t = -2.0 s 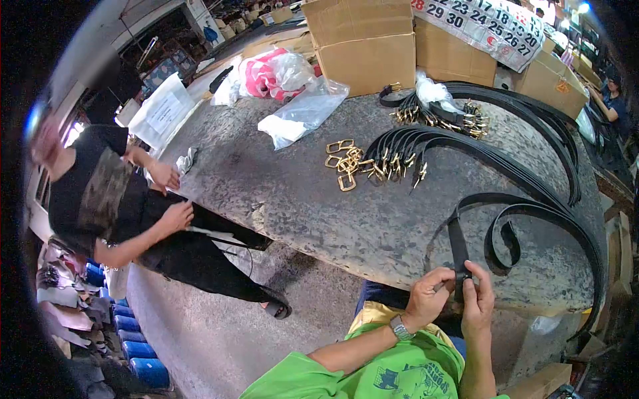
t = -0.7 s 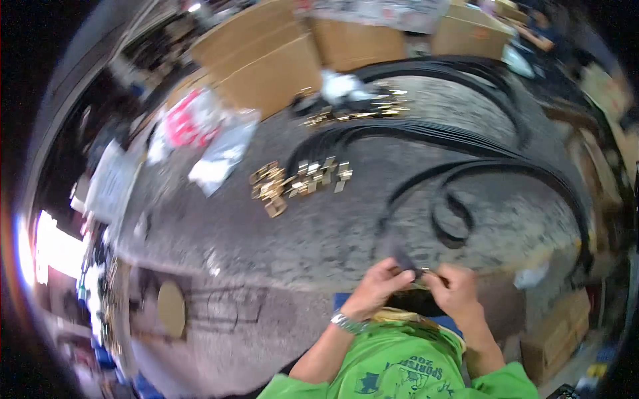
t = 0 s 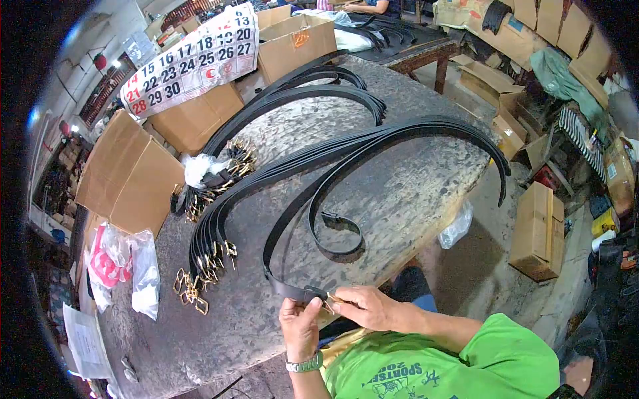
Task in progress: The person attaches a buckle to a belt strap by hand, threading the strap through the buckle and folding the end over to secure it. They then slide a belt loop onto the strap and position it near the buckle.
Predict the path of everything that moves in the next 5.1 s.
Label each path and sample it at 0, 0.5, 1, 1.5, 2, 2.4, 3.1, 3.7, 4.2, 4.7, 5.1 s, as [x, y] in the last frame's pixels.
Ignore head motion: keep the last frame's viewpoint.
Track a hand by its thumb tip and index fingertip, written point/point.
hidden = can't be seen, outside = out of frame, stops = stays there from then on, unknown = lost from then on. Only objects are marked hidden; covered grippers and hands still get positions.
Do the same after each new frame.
black belt strap: [364, 143] [342, 163] [340, 166] [338, 168] [334, 169] [334, 169] [342, 161] [342, 160] [370, 142] [334, 163] [330, 162]
gold belt buckle: [330, 301] [345, 301] [339, 301] [342, 302] [340, 300] [347, 298] hidden hidden hidden [303, 291] [265, 271]
left hand: [316, 299]/[306, 289] [307, 293]/[311, 291] [303, 294]/[308, 291] [317, 294]/[323, 290] [312, 298]/[316, 293] [321, 296]/[306, 280] [322, 292]/[329, 292] [318, 294]/[329, 280] [323, 293]/[326, 286] [280, 276]/[287, 277] [274, 280]/[251, 264]
right hand: [333, 311]/[339, 305] [339, 307]/[338, 307] [344, 306]/[332, 289] [350, 296]/[351, 293] [342, 303]/[342, 297] [339, 309]/[340, 299] [352, 302]/[354, 300] [351, 308]/[345, 297] [343, 301]/[346, 298] [337, 318]/[328, 295] [365, 281]/[357, 261]

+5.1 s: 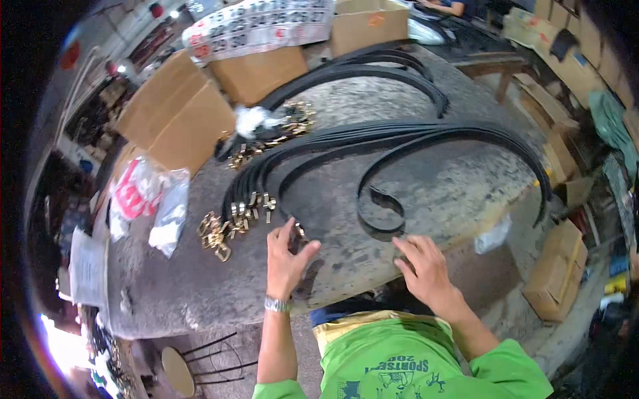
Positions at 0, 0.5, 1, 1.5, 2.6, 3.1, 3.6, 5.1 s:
black belt strap: [389, 141] [346, 162] stops
black belt strap: [439, 135] [439, 136] [440, 147] [438, 150] [431, 150] [427, 153] [420, 156] [418, 155]
gold belt buckle: [300, 230] [276, 219] stops
gold belt buckle: hidden hidden hidden [218, 248] [357, 298] [354, 305] [346, 302] [337, 290]
left hand: [309, 241]/[289, 219] [341, 250]/[339, 240] [306, 243]/[323, 248] [229, 247]/[210, 247] [370, 278]/[368, 276] [351, 276]/[359, 277] [341, 266]/[354, 286] [343, 256]/[341, 286]
right hand: [399, 262]/[397, 240] [389, 239]/[382, 232] [354, 266]/[345, 245] [352, 259]/[356, 247] [374, 272]/[368, 262] [369, 277]/[361, 261] [366, 280]/[363, 253] [366, 282]/[352, 265]

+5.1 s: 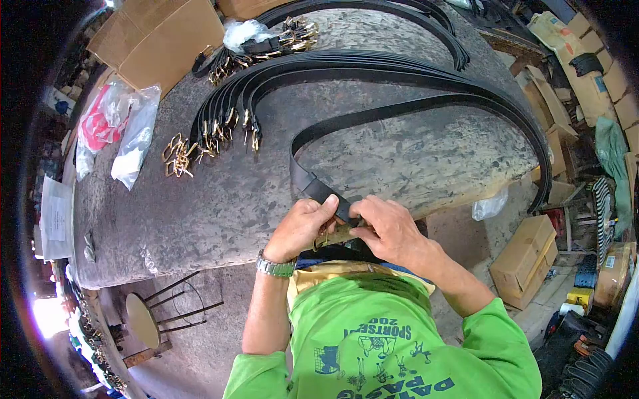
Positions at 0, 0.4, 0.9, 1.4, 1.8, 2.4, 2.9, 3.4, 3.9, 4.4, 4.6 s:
left hand: [335, 195]/[327, 231] [335, 193]/[327, 232] [336, 192]/[328, 233] [336, 191]/[329, 232] [337, 193]/[328, 231] [339, 192]/[328, 229] [332, 189]/[337, 227] [333, 190]/[339, 226] [336, 189]/[338, 226] [332, 193]/[341, 229] [330, 200]/[344, 231]
right hand: [358, 230]/[346, 207] [358, 230]/[347, 211] [360, 231]/[351, 216] [361, 232]/[348, 215] [358, 233]/[351, 221] [347, 209]/[351, 208] [369, 234]/[372, 221] [364, 219]/[362, 207] [368, 220]/[368, 210] [367, 224]/[359, 194] [356, 231]/[347, 199]

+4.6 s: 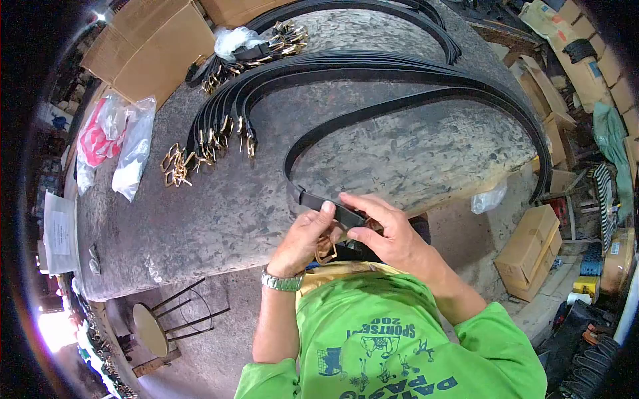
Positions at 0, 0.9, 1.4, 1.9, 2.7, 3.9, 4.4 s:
black belt strap: [417, 98] [413, 97] [408, 98] [402, 99] [414, 97] [425, 91] [441, 89]
gold belt buckle: [326, 249] [320, 253] [336, 254] [336, 248] [362, 243] [339, 258] [351, 244]
left hand: [326, 201]/[342, 232] [321, 202]/[325, 240] [339, 209]/[343, 238] [320, 198]/[332, 227] [339, 205]/[357, 227] [296, 183]/[307, 223] [309, 183]/[317, 208]
right hand: [353, 232]/[341, 199] [364, 228]/[376, 234] [367, 214]/[369, 223] [359, 250]/[362, 236] [362, 233]/[362, 225] [345, 271]/[342, 251] [345, 252]/[342, 234]

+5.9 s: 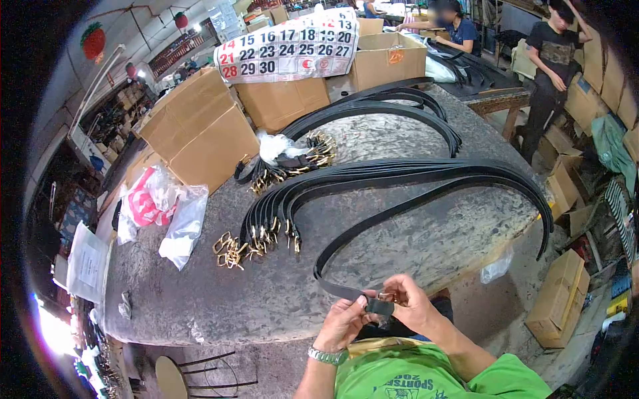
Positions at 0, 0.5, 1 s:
gold belt buckle: [385, 297] [366, 312] [379, 299]
right hand: [383, 299]/[378, 284] [382, 307]/[379, 300] [381, 301]/[387, 296]

